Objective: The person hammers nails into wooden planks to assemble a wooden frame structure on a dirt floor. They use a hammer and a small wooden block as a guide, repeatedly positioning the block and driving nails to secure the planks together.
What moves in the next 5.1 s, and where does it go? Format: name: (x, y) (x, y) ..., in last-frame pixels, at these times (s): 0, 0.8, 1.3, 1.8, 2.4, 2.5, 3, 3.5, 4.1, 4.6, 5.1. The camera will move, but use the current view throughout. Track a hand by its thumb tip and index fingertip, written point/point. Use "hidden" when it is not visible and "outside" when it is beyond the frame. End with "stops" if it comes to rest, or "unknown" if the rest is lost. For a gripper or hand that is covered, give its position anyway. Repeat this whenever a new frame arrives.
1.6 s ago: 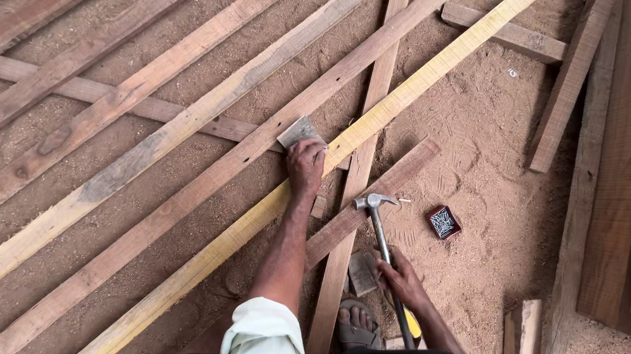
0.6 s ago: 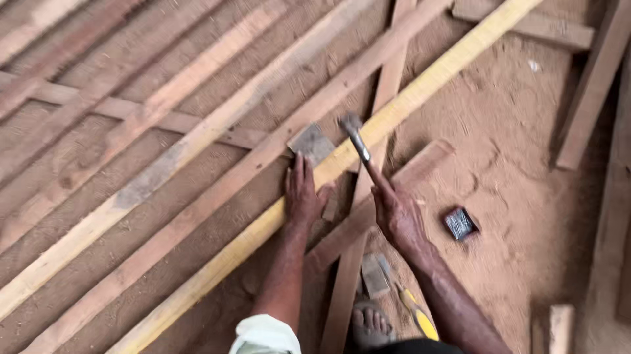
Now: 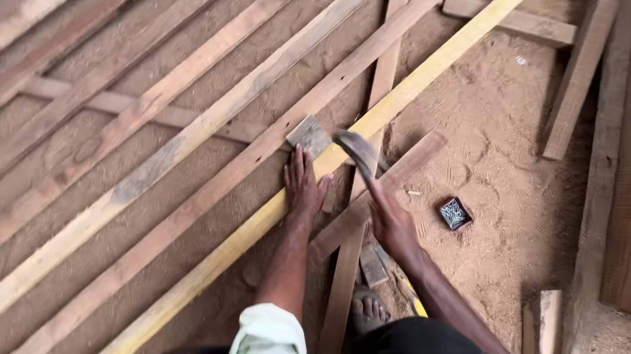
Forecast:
steel claw hammer: (366, 172) (348, 164) (389, 289) (442, 284) (446, 284) (450, 291) (450, 291) (450, 291) (450, 291) (450, 291) (446, 279)
square grey wooden block: (310, 138) (310, 138) (288, 143) (272, 129) (347, 190) (346, 189) (336, 183) (348, 199) stops
short reddish-brown plank: (317, 251) (317, 251) (317, 251) (317, 251) (317, 251) (317, 251) (300, 259) (301, 276) (304, 274) (305, 281) (305, 281)
left hand: (328, 179)/(301, 152) (325, 185)/(300, 159) (283, 144)/(273, 146) (251, 137)/(253, 139) (325, 192)/(322, 191) (326, 192)/(321, 191) (323, 192)/(322, 193) (338, 243)/(324, 217) (355, 232)/(349, 208) (388, 252)/(384, 246) (350, 218)/(350, 213)
right hand: (372, 202)/(366, 175) (369, 197)/(359, 173) (394, 311)/(399, 294) (448, 307)/(446, 310) (434, 276)/(438, 264) (405, 253)/(409, 239) (359, 206)/(364, 201) (427, 215)/(433, 210) (458, 211)/(461, 213) (397, 245)/(394, 247) (447, 294)/(457, 281)

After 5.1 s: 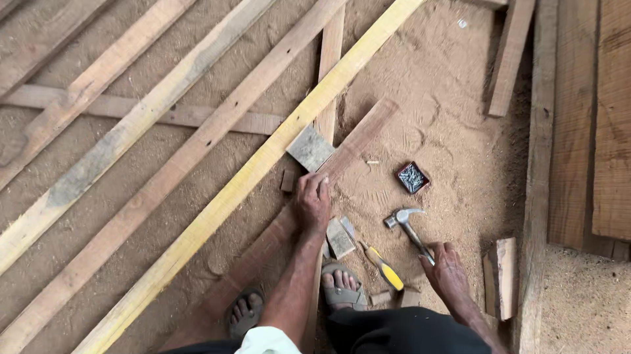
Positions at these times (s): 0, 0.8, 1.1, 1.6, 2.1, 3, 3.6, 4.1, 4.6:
steel claw hammer: (419, 243) (350, 190) (351, 185) (366, 184) (341, 190) (332, 200) (350, 248) (394, 246) (415, 240)
left hand: (323, 184)/(323, 178) (326, 176)/(325, 170) (329, 178)/(326, 172) (339, 197)/(310, 161) (338, 193)/(312, 158) (331, 191)/(306, 155) (333, 198)/(308, 156) (300, 184)/(291, 159) (297, 170)/(291, 156)
right hand: (421, 259)/(431, 246) (372, 224)/(368, 195) (375, 218)/(369, 191) (390, 222)/(391, 193) (378, 223)/(374, 197) (364, 224)/(363, 202) (373, 237)/(369, 215) (399, 252)/(398, 239) (413, 176)/(418, 173)

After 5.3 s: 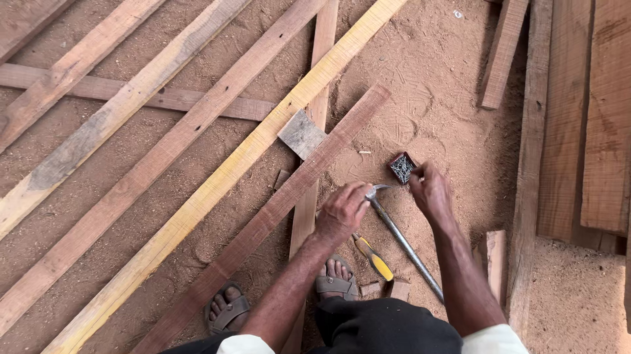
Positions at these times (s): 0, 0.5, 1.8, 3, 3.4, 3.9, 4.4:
steel claw hammer: (400, 240) (400, 240) (371, 222) (307, 218) (311, 207) (307, 182) (333, 204)
left hand: (366, 203)/(368, 185) (370, 196)/(377, 192) (301, 175)/(302, 168) (299, 192)/(273, 155) (299, 194)/(272, 155) (295, 189)/(270, 146) (271, 173)/(262, 146)
right hand: (412, 177)/(412, 177) (389, 200)/(387, 202) (396, 239)/(399, 228) (336, 227)/(334, 207) (335, 222)/(337, 212) (336, 222)/(331, 193) (345, 225)/(347, 212)

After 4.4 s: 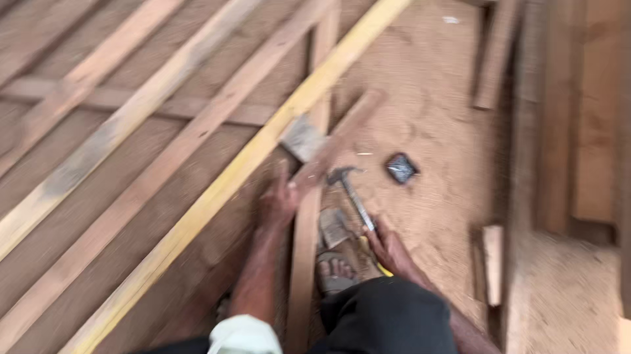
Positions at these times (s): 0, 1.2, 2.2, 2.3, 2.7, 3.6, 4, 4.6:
steel claw hammer: (359, 206) (409, 238) (403, 222) (404, 221) (387, 194) (414, 196) (395, 198) (358, 169)
left hand: (293, 186)/(283, 162) (368, 204)/(368, 191) (327, 169)/(327, 165) (327, 168)/(326, 164) (328, 173)/(327, 166) (300, 165)/(301, 166) (302, 160)/(299, 157) (311, 166)/(309, 169)
right hand: (368, 229)/(368, 217) (416, 171)/(420, 168) (411, 239)/(420, 231) (413, 239)/(420, 232) (398, 227)/(398, 200) (386, 208)/(384, 195) (385, 212)/(373, 191) (375, 215)/(367, 188)

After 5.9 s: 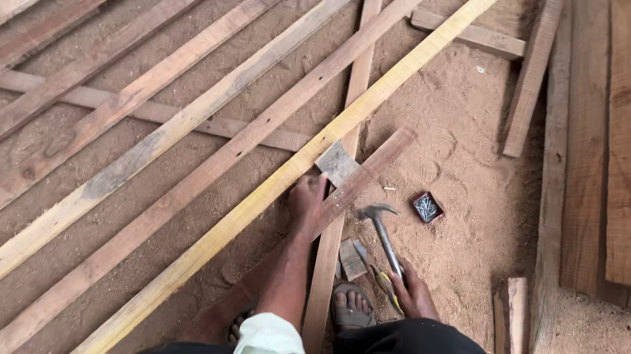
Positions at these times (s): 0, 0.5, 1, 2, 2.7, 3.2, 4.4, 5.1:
steel claw hammer: (387, 247) (374, 231) (388, 203) (411, 157) (424, 162) (450, 166) (360, 139) (73, 209)
square grey wooden block: (337, 164) (328, 160) (291, 119) (170, 245) (208, 205) (229, 226) outside outside
small red box of nails: (427, 207) (427, 207) (427, 207) (399, 167) (400, 169) (424, 167) (347, 186) (62, 276)
left hand: (324, 176)/(314, 183) (325, 164)/(316, 166) (295, 117)/(286, 105) (160, 267)/(157, 272) (198, 233)/(192, 234) (219, 245)/(209, 248) outside outside
right hand: (391, 272)/(396, 254) (381, 265)/(383, 254) unknown

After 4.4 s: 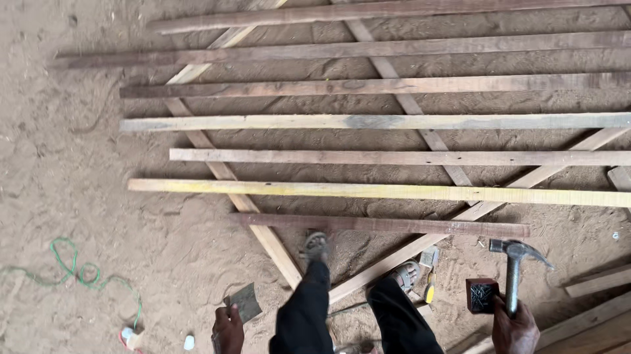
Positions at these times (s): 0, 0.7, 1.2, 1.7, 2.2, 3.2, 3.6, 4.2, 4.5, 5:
steel claw hammer: (513, 281) (375, 142) (325, 53) (315, 17) (311, 52) (328, 40) (324, 50) (322, 42) (324, 31) (264, 56)
square grey wooden block: (243, 304) (185, 278) (115, 114) outside outside outside outside outside outside outside
small red box of nails: (482, 296) (335, 163) (281, 44) outside (263, 2) outside outside outside stops
left hand: (236, 300)/(229, 307) (178, 277)/(177, 285) (108, 114)/(111, 123) outside outside outside outside outside outside outside
right hand: (494, 298)/(501, 297) (366, 163)/(376, 162) (316, 77)/(323, 78) (302, 28)/(309, 35) (294, 59)/(298, 64) (315, 43)/(316, 49) (311, 53)/(311, 60) (307, 45)/(314, 52) (303, 33)/(311, 42) (253, 59)/(260, 68)

